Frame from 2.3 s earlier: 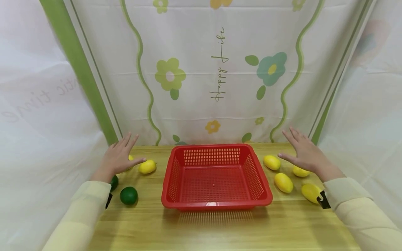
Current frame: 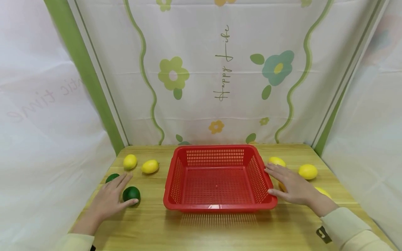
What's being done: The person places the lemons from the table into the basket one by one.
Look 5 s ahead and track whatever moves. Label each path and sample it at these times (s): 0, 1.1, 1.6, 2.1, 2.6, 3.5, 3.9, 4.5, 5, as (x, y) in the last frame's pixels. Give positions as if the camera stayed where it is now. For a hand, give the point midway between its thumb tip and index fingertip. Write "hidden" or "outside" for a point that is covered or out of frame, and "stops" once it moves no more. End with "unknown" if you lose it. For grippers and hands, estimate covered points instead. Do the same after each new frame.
dark green lemon: (131, 195) (131, 195) (133, 196) (133, 195) (133, 195) (133, 189) (133, 186) (136, 178) (140, 171)
left hand: (132, 189) (133, 198) (136, 197) (135, 196) (135, 196) (135, 192) (135, 188) (137, 179) (140, 172)

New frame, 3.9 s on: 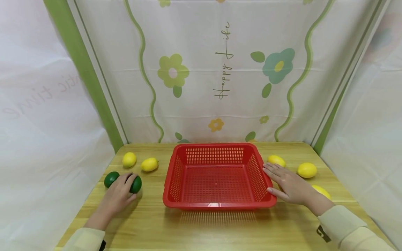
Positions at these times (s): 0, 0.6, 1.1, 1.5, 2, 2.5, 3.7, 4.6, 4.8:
dark green lemon: (133, 184) (135, 176) (139, 169) (145, 164) (154, 159) (167, 157) (192, 162) (199, 166) (200, 167)
left hand: (135, 186) (137, 177) (139, 170) (145, 165) (156, 160) (170, 160) (197, 166) (203, 172) (204, 172)

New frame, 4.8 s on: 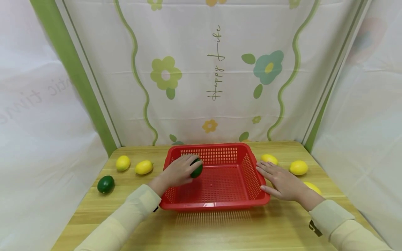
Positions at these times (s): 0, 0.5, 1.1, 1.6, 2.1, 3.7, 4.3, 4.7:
dark green lemon: (195, 168) (195, 169) (197, 186) stops
left hand: (199, 173) (199, 174) (197, 170) (195, 170) (192, 170) (154, 159) (149, 160) (148, 162)

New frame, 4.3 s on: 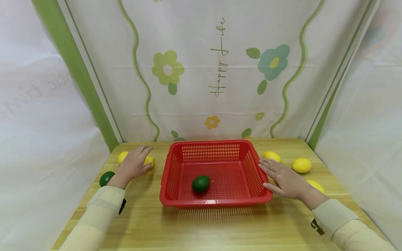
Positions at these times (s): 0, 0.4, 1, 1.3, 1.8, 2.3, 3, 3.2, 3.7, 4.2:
yellow lemon: (147, 162) (147, 162) (147, 162) (148, 162) (148, 162) (148, 162) (148, 162) (147, 161) (147, 157) (148, 153)

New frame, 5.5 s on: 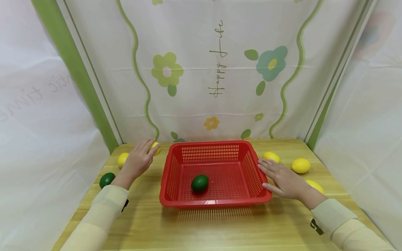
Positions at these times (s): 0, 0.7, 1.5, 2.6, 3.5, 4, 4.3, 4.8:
yellow lemon: (153, 149) (165, 147) (182, 149) (192, 156) (192, 160) (195, 165) (187, 175) (187, 175)
left hand: (154, 150) (166, 148) (182, 150) (193, 158) (194, 164) (193, 163) (192, 162) (190, 160)

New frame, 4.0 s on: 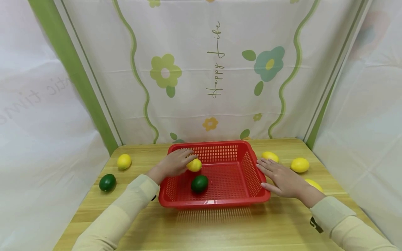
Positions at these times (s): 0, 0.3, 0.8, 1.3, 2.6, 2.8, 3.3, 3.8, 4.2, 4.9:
yellow lemon: (194, 165) (186, 175) stops
left hand: (192, 163) (191, 162) (189, 161) (178, 156) (143, 160) (138, 161) (126, 168) (116, 172) (114, 175) (112, 181)

